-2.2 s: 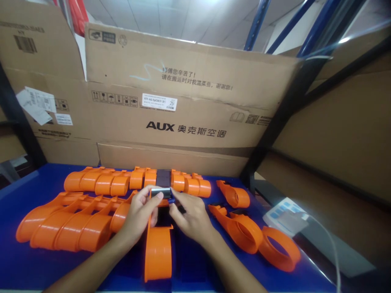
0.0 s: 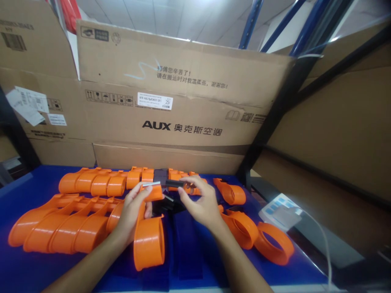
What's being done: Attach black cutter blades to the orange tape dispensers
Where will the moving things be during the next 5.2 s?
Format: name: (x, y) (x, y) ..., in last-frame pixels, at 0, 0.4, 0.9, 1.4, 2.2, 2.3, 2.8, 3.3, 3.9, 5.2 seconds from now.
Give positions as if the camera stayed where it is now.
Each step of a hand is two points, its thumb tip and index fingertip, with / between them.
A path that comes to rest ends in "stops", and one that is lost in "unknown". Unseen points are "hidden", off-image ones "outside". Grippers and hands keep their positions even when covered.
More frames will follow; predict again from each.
orange tape dispenser: (148, 236) (149, 237) (150, 238) (152, 245) (155, 246) (155, 244) (151, 240) (154, 234) (164, 201) (214, 182)
black cutter blade: (175, 184) (175, 191) (172, 200) hidden hidden hidden hidden hidden hidden hidden
thin silver metal blade: (152, 184) (152, 185) (153, 185) (160, 191) (168, 192) (171, 190) (186, 189) (182, 202) stops
left hand: (153, 186)/(155, 191) (154, 188)/(155, 193) (156, 188)/(156, 192) (162, 194)/(162, 192) (163, 195)/(163, 193) (161, 193)/(162, 191) (156, 189)/(156, 187) (152, 185)/(154, 184) (138, 179)/(138, 174) (158, 191)/(157, 184)
right hand: (181, 187)/(181, 181) (181, 193)/(179, 190) (179, 200)/(179, 200) (175, 189)/(172, 190) (171, 192)/(169, 193) (173, 190)/(172, 192) (190, 189)/(189, 191) (182, 188)/(183, 194) (169, 214)/(166, 190) (210, 179)/(216, 175)

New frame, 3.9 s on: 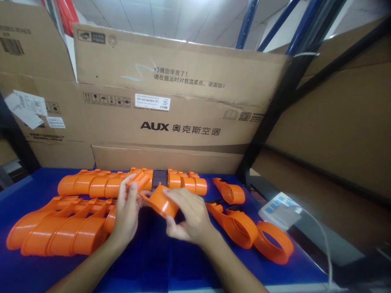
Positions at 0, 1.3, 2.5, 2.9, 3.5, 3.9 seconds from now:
orange tape dispenser: (160, 201) (211, 182) (212, 186) stops
orange tape dispenser: (231, 193) (231, 193) (224, 186) (229, 165) (168, 196) (154, 229)
left hand: (135, 180)/(136, 175) (155, 192)/(155, 184) (158, 194)/(161, 191) (159, 195)/(162, 192) (149, 185)/(156, 182) (147, 190)/(153, 186)
right hand: (167, 215)/(163, 190) (209, 179)/(215, 174) (225, 181)/(227, 173) (230, 166)/(231, 160) (178, 204)/(177, 187) (170, 191)/(167, 189)

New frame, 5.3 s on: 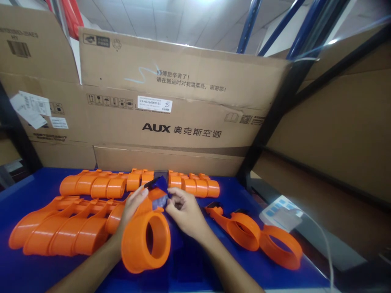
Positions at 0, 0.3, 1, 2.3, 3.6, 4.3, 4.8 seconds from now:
orange tape dispenser: hidden hidden (147, 237) (150, 243) (155, 249) (148, 251) (149, 251)
black cutter blade: hidden hidden (152, 185) (154, 191) (156, 195) stops
translucent blue plastic strip: (159, 202) (178, 209) (186, 248) hidden hidden hidden hidden
small dark blue clip: hidden hidden (164, 188) (165, 194) (167, 199) (195, 183) hidden
right hand: (166, 201)/(163, 199) (182, 188)/(180, 186) (167, 198)/(165, 197) (169, 205)/(163, 186) (168, 204)/(164, 192) (194, 183)/(191, 186) (192, 194)/(191, 192)

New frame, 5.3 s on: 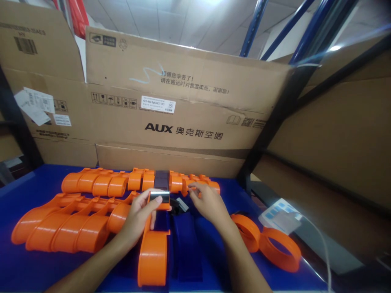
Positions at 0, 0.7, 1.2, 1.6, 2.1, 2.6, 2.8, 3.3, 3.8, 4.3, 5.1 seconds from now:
black cutter blade: (159, 196) (162, 197) (166, 198) (181, 189) (184, 197) (185, 199) (185, 199) hidden hidden hidden hidden
thin silver metal blade: hidden hidden hidden (158, 190) (158, 191) (159, 192) (159, 193) (162, 194) (168, 199) (172, 194) (184, 202)
left hand: (162, 196)/(161, 201) (163, 197)/(165, 196) (165, 197)/(165, 194) (161, 193)/(163, 194) (161, 194)/(161, 197) (161, 194)/(160, 200) (161, 195)/(161, 199) (163, 197)/(164, 194) (168, 202)/(169, 198) (165, 197)/(165, 193) (157, 191)/(159, 189)
right hand: (193, 190)/(189, 188) (176, 200)/(171, 191) (171, 206)/(165, 196) (186, 192)/(183, 187) (189, 197)/(189, 195) (191, 199)/(193, 199) (190, 198)/(193, 198) (180, 193)/(179, 195) (172, 199)/(172, 202) (177, 193)/(177, 197) (187, 200)/(187, 203)

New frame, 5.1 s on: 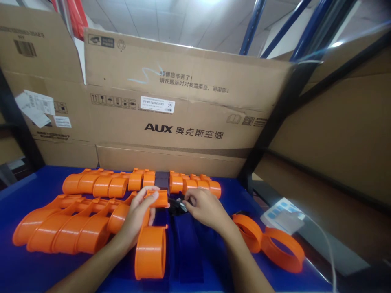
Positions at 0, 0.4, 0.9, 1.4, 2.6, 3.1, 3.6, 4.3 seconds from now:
orange tape dispenser: (150, 245) (161, 228) (172, 203) (233, 180) (227, 194) stops
orange tape dispenser: (247, 232) (247, 232) (247, 232) (247, 232) (238, 228) (232, 212) (228, 209) (178, 226)
left hand: (158, 191)/(159, 190) (149, 185)/(148, 181) (151, 188)/(147, 179) (154, 191)/(152, 182) (157, 194)/(156, 185) (157, 194)/(157, 188) (161, 198)/(165, 193) (158, 193)/(157, 184)
right hand: (187, 201)/(188, 204) (180, 207)/(176, 195) (180, 208)/(175, 188) (232, 174)/(240, 173) (215, 215)/(214, 201) (216, 188)/(215, 181) (213, 177)/(209, 170) (173, 189)/(174, 183)

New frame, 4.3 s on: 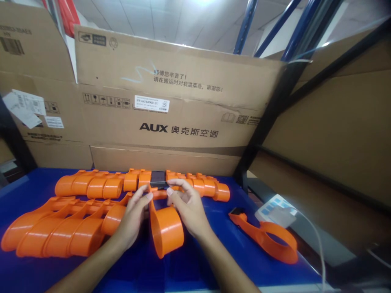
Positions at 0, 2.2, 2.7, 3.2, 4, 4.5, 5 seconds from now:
orange tape dispenser: (165, 225) (125, 236) (135, 239) (147, 239) (150, 246) (144, 244) (151, 242)
translucent blue plastic strip: hidden (174, 212) (183, 239) hidden hidden hidden hidden
left hand: (153, 193)/(152, 184) (142, 189)/(146, 182) (147, 192)/(148, 182) (155, 195)/(154, 183) (163, 203)/(162, 191) (160, 198)/(160, 192) (160, 196)/(160, 192)
right hand: (168, 189)/(169, 183) (179, 194)/(178, 190) (184, 212)/(180, 210) (168, 205)/(168, 187) (168, 205)/(164, 191) (168, 207)/(163, 187) (169, 206)/(162, 186)

